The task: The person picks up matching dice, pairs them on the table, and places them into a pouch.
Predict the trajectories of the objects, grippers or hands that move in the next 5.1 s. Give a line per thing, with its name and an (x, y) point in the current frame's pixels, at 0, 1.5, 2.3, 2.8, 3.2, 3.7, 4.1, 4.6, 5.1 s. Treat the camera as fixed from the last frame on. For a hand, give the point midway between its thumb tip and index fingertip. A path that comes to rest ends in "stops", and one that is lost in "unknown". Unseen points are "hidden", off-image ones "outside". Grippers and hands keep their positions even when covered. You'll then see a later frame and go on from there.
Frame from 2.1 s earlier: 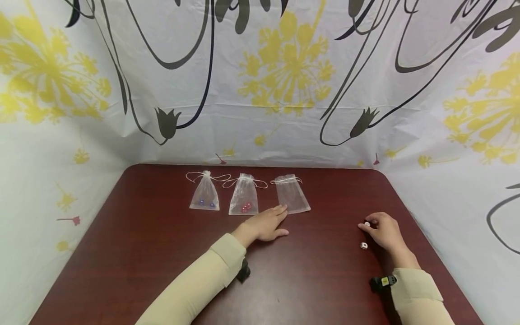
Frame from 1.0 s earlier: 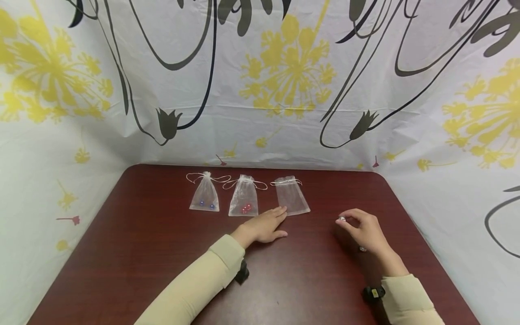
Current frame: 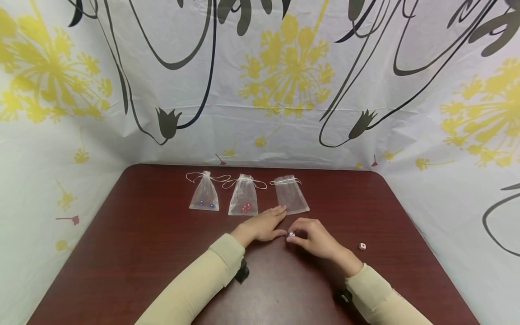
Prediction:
white die: (292, 235) (290, 245) stops
white die: (362, 246) (362, 246) (362, 246) (362, 246) (362, 246) (365, 244) (363, 239) (341, 235) (320, 234)
right hand: (292, 237) (317, 224) (348, 225) (363, 229) (363, 237) (363, 245) (362, 242) (340, 238) (319, 238)

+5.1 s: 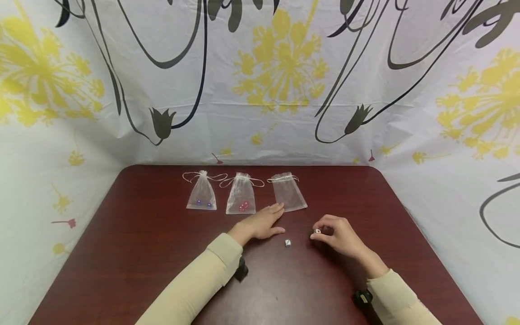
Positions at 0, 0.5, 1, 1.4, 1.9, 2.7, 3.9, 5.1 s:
white die: (318, 231) (302, 239) stops
sheer white drawstring pouch: (288, 193) (288, 193) (288, 193) (288, 193) (288, 193) (287, 193) (279, 197) (265, 211)
right hand: (317, 235) (301, 244) (300, 238) (304, 216) (304, 206) (309, 206) (302, 185) (282, 200)

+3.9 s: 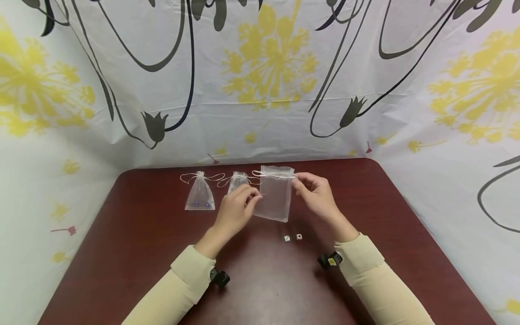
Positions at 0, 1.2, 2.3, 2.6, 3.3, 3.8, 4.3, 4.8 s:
white die: (287, 238) (287, 238) (287, 238) (287, 238) (286, 237) (286, 209) (275, 192) (260, 197)
sheer white drawstring pouch: (275, 194) (260, 209) (248, 209) (247, 211) (248, 215) (249, 211) (251, 212) (255, 213)
left hand: (266, 197) (251, 202) (235, 203) (236, 205) (239, 210) (240, 206) (245, 205) (252, 205)
right hand: (297, 181) (276, 197) (285, 224) (289, 236) (289, 241) (290, 212) (279, 195) (265, 197)

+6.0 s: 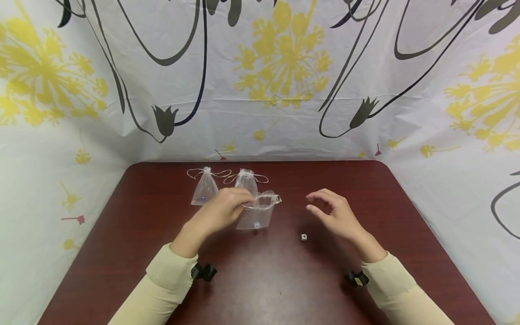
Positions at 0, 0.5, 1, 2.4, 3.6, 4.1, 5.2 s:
white die: (257, 225) (258, 226) (257, 227) (257, 225) (257, 220) (262, 218) (286, 213)
white die: (304, 237) (304, 237) (304, 237) (309, 205) (263, 219) (267, 218) (291, 215)
sheer white drawstring pouch: (258, 213) (258, 213) (257, 214) (257, 212) (259, 207) (263, 205) (286, 202)
left hand: (255, 202) (255, 204) (255, 205) (255, 203) (261, 199) (260, 194) (264, 191)
right hand: (312, 204) (312, 219) (308, 240) (312, 208) (280, 194) (286, 195) (325, 181)

